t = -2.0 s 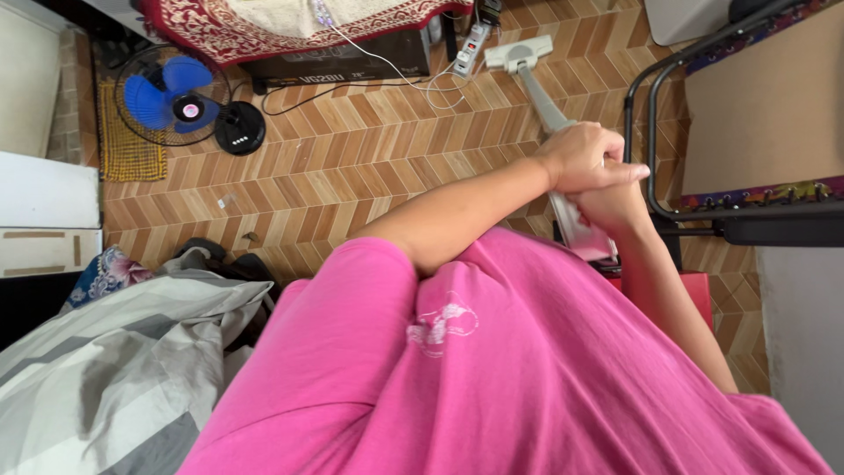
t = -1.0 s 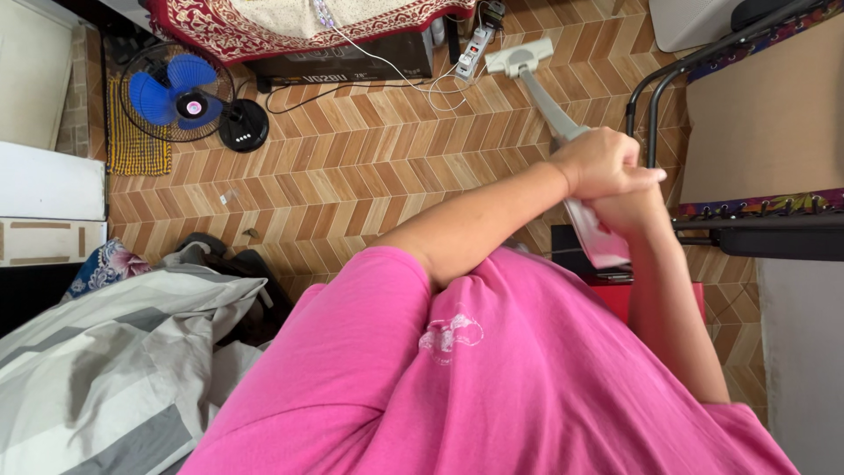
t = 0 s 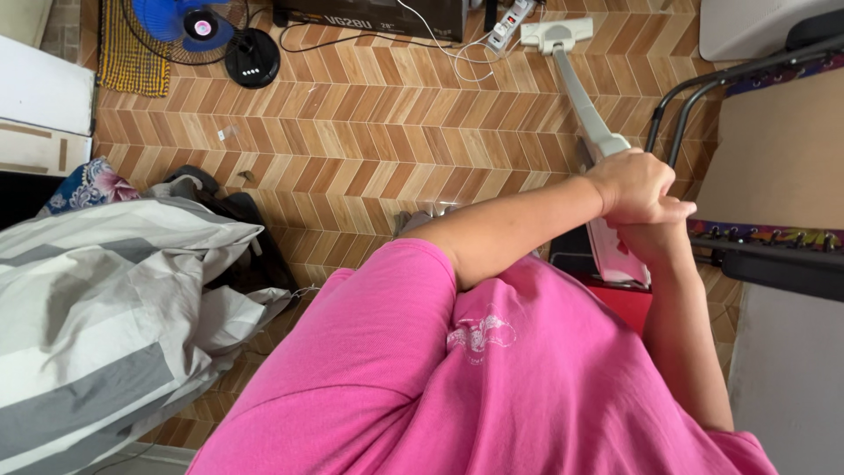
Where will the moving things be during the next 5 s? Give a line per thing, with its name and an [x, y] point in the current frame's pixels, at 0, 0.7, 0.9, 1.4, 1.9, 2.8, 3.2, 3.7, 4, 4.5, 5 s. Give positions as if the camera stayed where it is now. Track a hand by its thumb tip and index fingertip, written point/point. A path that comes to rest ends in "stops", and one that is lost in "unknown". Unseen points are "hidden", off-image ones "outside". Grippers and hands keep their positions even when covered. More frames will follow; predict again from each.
white and grey stick vacuum cleaner: [607, 145] [615, 180] [629, 196] [616, 203] [603, 202] [590, 192] [591, 207] [527, 178] [462, 132] [345, 133] [249, 87]
left hand: [695, 214]/[653, 201] [722, 257]/[668, 248] [758, 274]/[689, 268] [734, 281]/[672, 273] [707, 281]/[650, 267] [742, 250]/[682, 255] [771, 256]/[702, 279] [660, 197]/[613, 217] [573, 129]/[538, 156] [382, 49]/[360, 77] [326, 65]/[317, 87]
right hand: [614, 213]/[617, 210] [636, 260]/[639, 256] [663, 272]/[664, 272] [644, 281]/[647, 277] [623, 274]/[623, 270] [655, 264]/[653, 257] [678, 233]/[666, 257] [593, 226]/[590, 222] [528, 184]/[530, 175] [346, 119]/[341, 110] [304, 135]/[304, 124]

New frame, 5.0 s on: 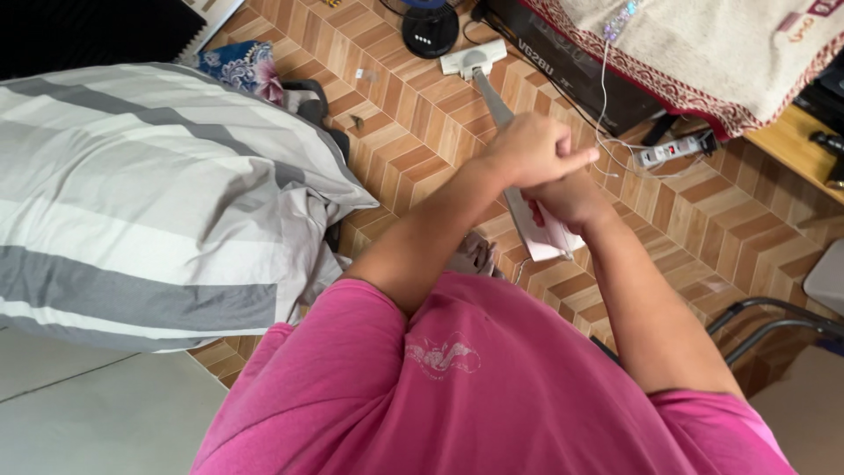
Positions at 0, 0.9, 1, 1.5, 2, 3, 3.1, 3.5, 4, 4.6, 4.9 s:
white and grey stick vacuum cleaner: [506, 123] [525, 220] [547, 223] [548, 235] [499, 191] [475, 154] [481, 153] [541, 147] [620, 168] [610, 180] [601, 183]
left hand: [598, 161]/[561, 161] [614, 239]/[577, 222] [589, 230]/[546, 206] [575, 240]/[579, 238] [522, 198]/[535, 199] [512, 163]/[515, 165] [518, 161]/[521, 163] [593, 148]/[590, 159] [680, 176]/[664, 178] [659, 192]/[640, 190] [649, 196]/[638, 193]
right hand: [521, 191]/[526, 182] [554, 268]/[556, 263] [555, 267]/[559, 265] [563, 294]/[563, 268] [519, 254]/[520, 237] [499, 211]/[510, 191] [505, 210]/[511, 191] [575, 202]/[577, 180] [653, 220]/[644, 203] [642, 237]/[634, 215] [635, 238]/[627, 219]

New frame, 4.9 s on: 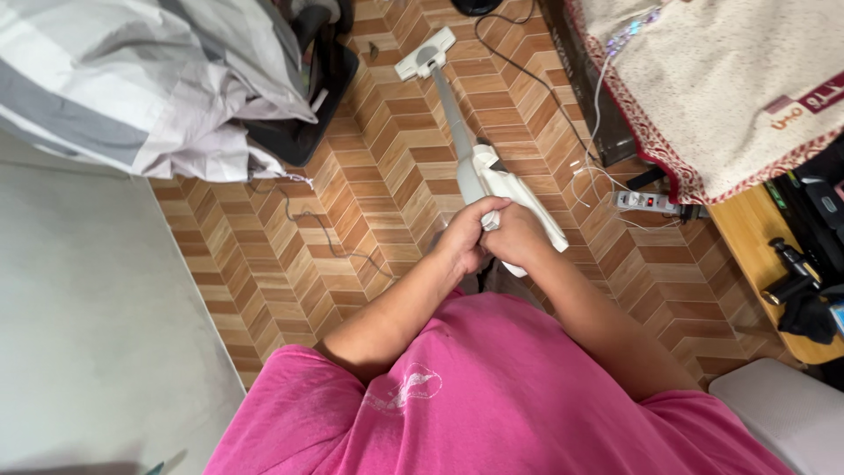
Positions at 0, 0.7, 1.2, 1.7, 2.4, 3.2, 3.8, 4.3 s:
white and grey stick vacuum cleaner: [477, 175] [458, 157] [481, 156] [483, 155] [375, 154] [367, 103] [386, 72] [384, 64]
left hand: [503, 202]/[510, 201] [486, 179]/[498, 184] [510, 168]/[524, 174] [519, 170]/[532, 174] [398, 179]/[420, 196] [394, 120]/[410, 149] [426, 74]/[427, 117] [423, 74]/[428, 108]
right hand: [485, 239]/[495, 222] [468, 218]/[481, 201] [497, 218]/[508, 203] [500, 215]/[517, 204] [395, 207]/[398, 206] [390, 157]/[396, 160] [445, 110]/[438, 123] [421, 112]/[425, 124]

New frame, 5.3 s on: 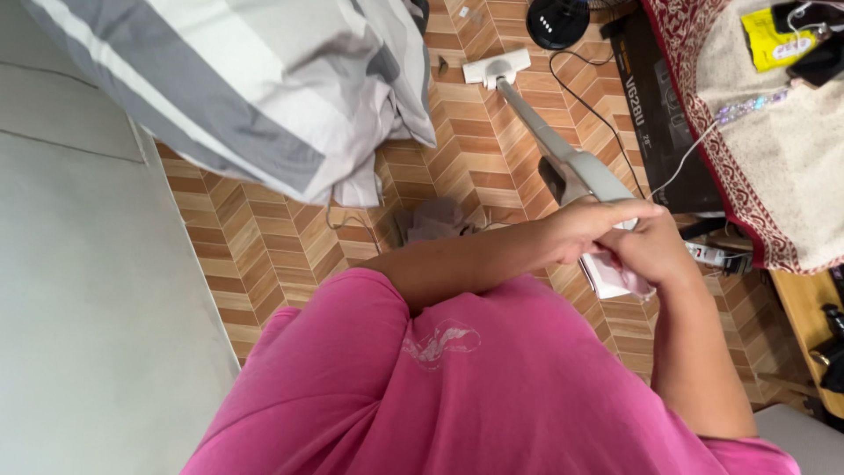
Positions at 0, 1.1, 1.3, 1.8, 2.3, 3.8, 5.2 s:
white and grey stick vacuum cleaner: [580, 174] [526, 78] [532, 43] [557, 129] [558, 143] [560, 106] outside
left hand: [656, 212]/[652, 240] [574, 109]/[579, 122] [570, 80]/[570, 93] [616, 176]/[604, 194] [620, 177]/[611, 202] [554, 123]/[520, 111] outside
right hand: [604, 237]/[607, 233] [538, 137]/[539, 125] [540, 108]/[539, 99] [577, 201]/[577, 185] [574, 206]/[574, 199] [582, 139]/[588, 133] [513, 4]/outside

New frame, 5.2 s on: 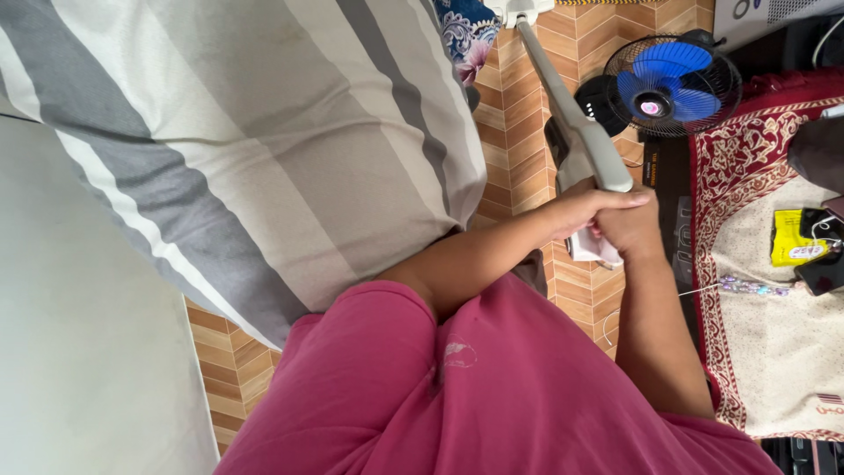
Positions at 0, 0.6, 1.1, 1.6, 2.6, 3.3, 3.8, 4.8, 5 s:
white and grey stick vacuum cleaner: [584, 145] [589, 122] [598, 81] [654, 39] [655, 7] outside outside outside outside
left hand: [645, 196]/[640, 201] [657, 164]/[648, 177] [675, 127]/[626, 84] outside [398, 32]/outside [380, 37]/outside [392, 36]/outside [390, 51]/outside [369, 75]/outside
right hand: [594, 196]/[596, 184] [608, 175]/[604, 166] [640, 141]/[661, 113] [663, 64]/outside [662, 54]/outside [672, 34]/outside [675, 18]/outside outside outside

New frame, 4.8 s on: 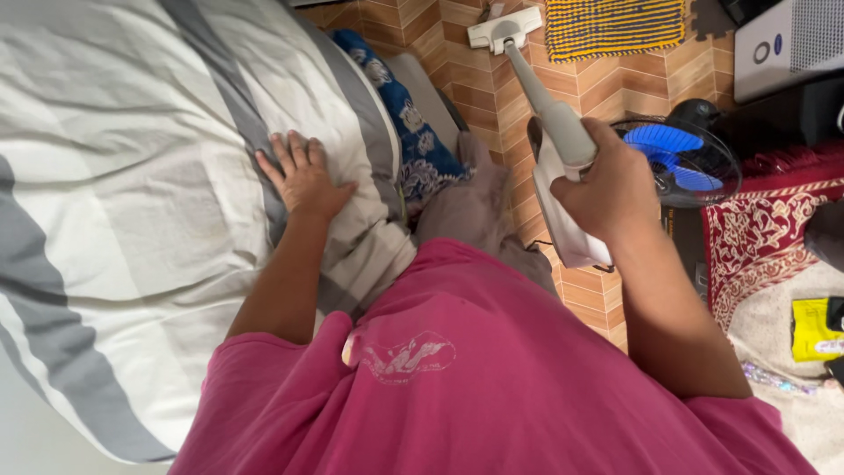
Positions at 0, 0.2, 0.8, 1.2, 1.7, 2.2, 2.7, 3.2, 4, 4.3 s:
white and grey stick vacuum cleaner: [561, 132] [555, 125] [573, 161] [550, 125] [535, 145] [565, 163] [604, 157] [674, 135] [658, 108] [633, 144]
left hand: [354, 186]/[307, 140] [338, 205]/[287, 150] [401, 193]/[358, 150] [558, 138]/[574, 152] [575, 157]/[592, 168] [635, 182]/[651, 201] [663, 155]/[678, 162] [767, 157]/[781, 178] [670, 124]/[670, 145] [660, 162]/[674, 194]
right hand: [558, 181]/[583, 120] [554, 176]/[575, 113] [581, 211]/[609, 147] [549, 174]/[579, 122] [539, 193]/[569, 141] [587, 219]/[620, 165] [627, 202]/[651, 150] [700, 194]/[758, 135] [633, 169]/[652, 115] [638, 223]/[636, 160]

